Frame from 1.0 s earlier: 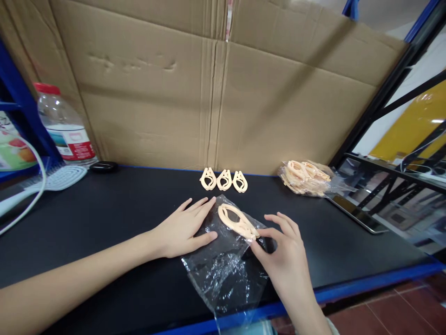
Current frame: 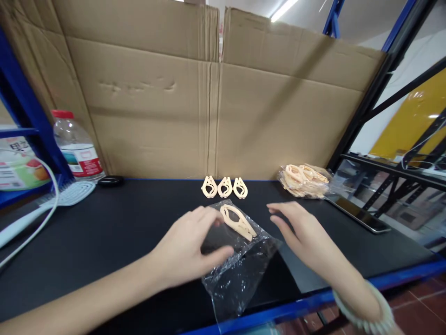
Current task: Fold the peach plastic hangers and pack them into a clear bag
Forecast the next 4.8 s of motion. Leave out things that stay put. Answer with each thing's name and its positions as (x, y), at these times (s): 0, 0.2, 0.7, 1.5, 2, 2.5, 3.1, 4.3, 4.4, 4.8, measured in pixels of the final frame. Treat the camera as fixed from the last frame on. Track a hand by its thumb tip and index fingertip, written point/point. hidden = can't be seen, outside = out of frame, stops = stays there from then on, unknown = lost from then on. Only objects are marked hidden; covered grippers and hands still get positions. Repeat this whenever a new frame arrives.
clear plastic bag: (236, 259) (231, 247) (227, 246) (226, 246) (222, 245) (223, 239) (224, 247) (224, 246) (223, 242) (221, 247)
folded peach plastic hanger: (240, 188) (240, 188) (252, 195) (287, 244) (232, 247) (203, 234) (200, 223) stops
folded peach plastic hanger: (224, 187) (224, 187) (224, 187) (224, 187) (224, 187) (224, 187) (224, 187) (260, 237) (254, 262) (238, 225)
left hand: (226, 247)/(222, 228) (226, 284)/(226, 266) (214, 267)/(225, 276) (207, 265)/(213, 271) (206, 261)/(209, 270) (205, 257)/(206, 267) (199, 263)/(205, 268) (203, 253)/(211, 256) (202, 251)/(209, 255) (203, 248)/(211, 252)
right hand: (272, 216)/(265, 208) (258, 193)/(239, 184) (264, 195)/(255, 195) (308, 248)/(307, 248) (247, 279)/(244, 287) (216, 266)/(213, 265) (244, 183)/(232, 183) (273, 242)/(271, 239) (279, 273)/(271, 274) (248, 264)/(235, 258)

